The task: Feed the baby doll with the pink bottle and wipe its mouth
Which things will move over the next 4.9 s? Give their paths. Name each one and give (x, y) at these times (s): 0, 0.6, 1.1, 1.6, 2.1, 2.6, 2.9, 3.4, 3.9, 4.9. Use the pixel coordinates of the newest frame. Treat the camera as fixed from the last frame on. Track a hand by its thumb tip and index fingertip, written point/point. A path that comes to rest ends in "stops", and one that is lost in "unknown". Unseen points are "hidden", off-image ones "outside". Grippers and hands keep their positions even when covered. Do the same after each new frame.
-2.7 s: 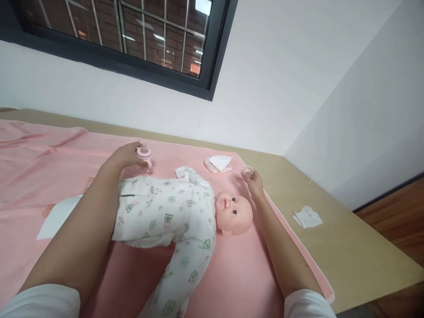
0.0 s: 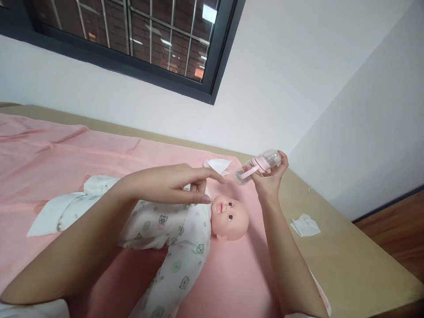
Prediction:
pink baby bottle with handles: (255, 166) (253, 186) stops
clear bottle cap: (273, 158) (259, 178) (263, 178) stops
left hand: (210, 197)/(223, 185) (189, 206)/(188, 219) (182, 212)/(182, 225) (181, 213)/(182, 226) (182, 213)/(184, 226) (183, 209)/(177, 212) (180, 208)/(181, 216) (175, 193)/(177, 193) (159, 170)/(161, 164) (138, 168)/(149, 161)
right hand: (245, 168)/(276, 150) (250, 186)/(261, 173) (251, 186)/(266, 172) (250, 184)/(265, 172) (250, 186)/(270, 173) (256, 186)/(271, 177) (259, 187)/(273, 179) (261, 188)/(270, 180) (237, 192)/(231, 188) (233, 195)/(229, 191)

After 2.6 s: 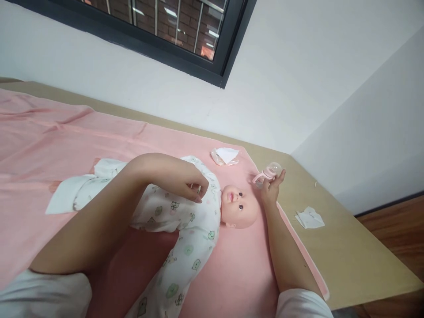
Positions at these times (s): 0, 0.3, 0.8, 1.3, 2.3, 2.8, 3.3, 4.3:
left hand: (196, 198)/(190, 200) (194, 197)/(194, 204) (188, 180)/(189, 181) (168, 156)/(170, 150) (147, 153)/(157, 147) (152, 154)/(157, 148) stops
right hand: (265, 177)/(281, 169) (268, 178)/(283, 171) (271, 180)/(281, 172) (244, 183)/(239, 178) (240, 185)/(236, 181) stops

